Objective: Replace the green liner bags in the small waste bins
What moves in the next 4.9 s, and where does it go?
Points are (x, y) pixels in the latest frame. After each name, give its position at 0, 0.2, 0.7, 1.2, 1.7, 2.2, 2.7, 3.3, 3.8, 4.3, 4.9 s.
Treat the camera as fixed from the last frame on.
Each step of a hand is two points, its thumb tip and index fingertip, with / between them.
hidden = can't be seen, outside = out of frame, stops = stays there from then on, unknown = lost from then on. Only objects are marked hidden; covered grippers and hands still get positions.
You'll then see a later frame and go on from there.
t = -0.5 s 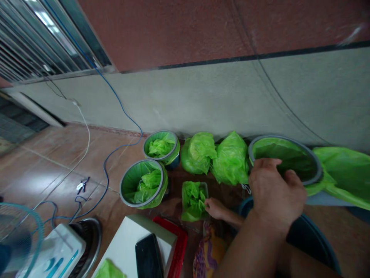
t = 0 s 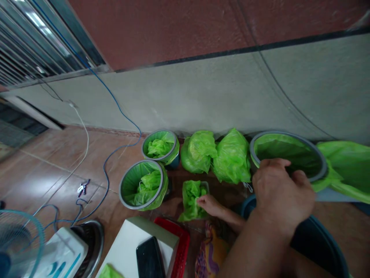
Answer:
empty green liner bag: (213, 200) (224, 200) (286, 201) outside outside outside hidden hidden hidden hidden hidden

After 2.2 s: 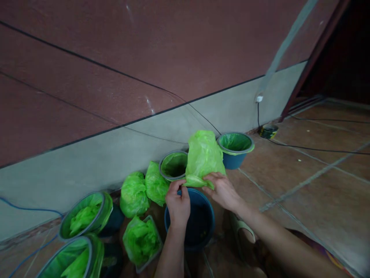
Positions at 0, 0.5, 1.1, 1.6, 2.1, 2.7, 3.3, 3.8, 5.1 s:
empty green liner bag: (205, 160) (218, 175) (230, 201) (228, 172) (214, 166) (205, 176) (208, 205) (206, 207) outside
left hand: (183, 186)/(187, 182) (198, 191)/(201, 171) (212, 190)/(213, 177) (184, 187)/(186, 183) (155, 186)/(156, 182) (140, 215)/(137, 214) (136, 220)/(141, 206) (126, 207)/(125, 196) outside/(121, 261)
right hand: (204, 187)/(203, 182) (221, 184)/(213, 190) (225, 169)/(217, 168) (287, 141)/(278, 134) (297, 166)/(283, 163) (271, 203)/(258, 200) (281, 180)/(271, 177) (275, 176)/(264, 175) outside

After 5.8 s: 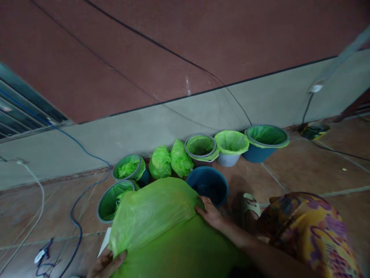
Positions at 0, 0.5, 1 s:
empty green liner bag: (165, 230) (179, 230) (192, 191)
right hand: (196, 209)/(197, 198) (215, 187)/(210, 175) (244, 164)/(234, 157)

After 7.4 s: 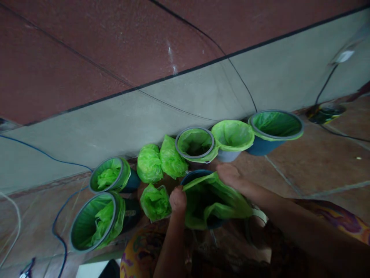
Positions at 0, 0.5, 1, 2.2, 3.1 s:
empty green liner bag: (211, 201) (212, 204) (214, 206) (214, 208) (212, 204)
left hand: (182, 192)/(184, 189) (183, 189)/(181, 184) (182, 185)/(185, 184) (186, 186)/(189, 184) (181, 192)/(183, 184)

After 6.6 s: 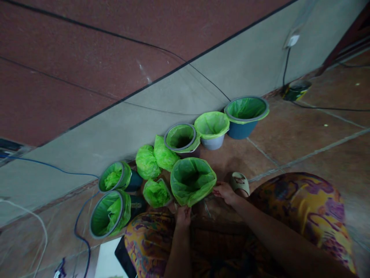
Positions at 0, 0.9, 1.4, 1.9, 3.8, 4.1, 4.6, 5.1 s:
empty green liner bag: (193, 181) (191, 181) (190, 182) (189, 182) (189, 179) (189, 180) (187, 176) (187, 177)
dark blue waste bin: (193, 185) (191, 183) (190, 184) (190, 184) (190, 181) (190, 182) (188, 178) (187, 179)
left hand: (188, 204)/(187, 201) (212, 195)/(209, 188) unknown

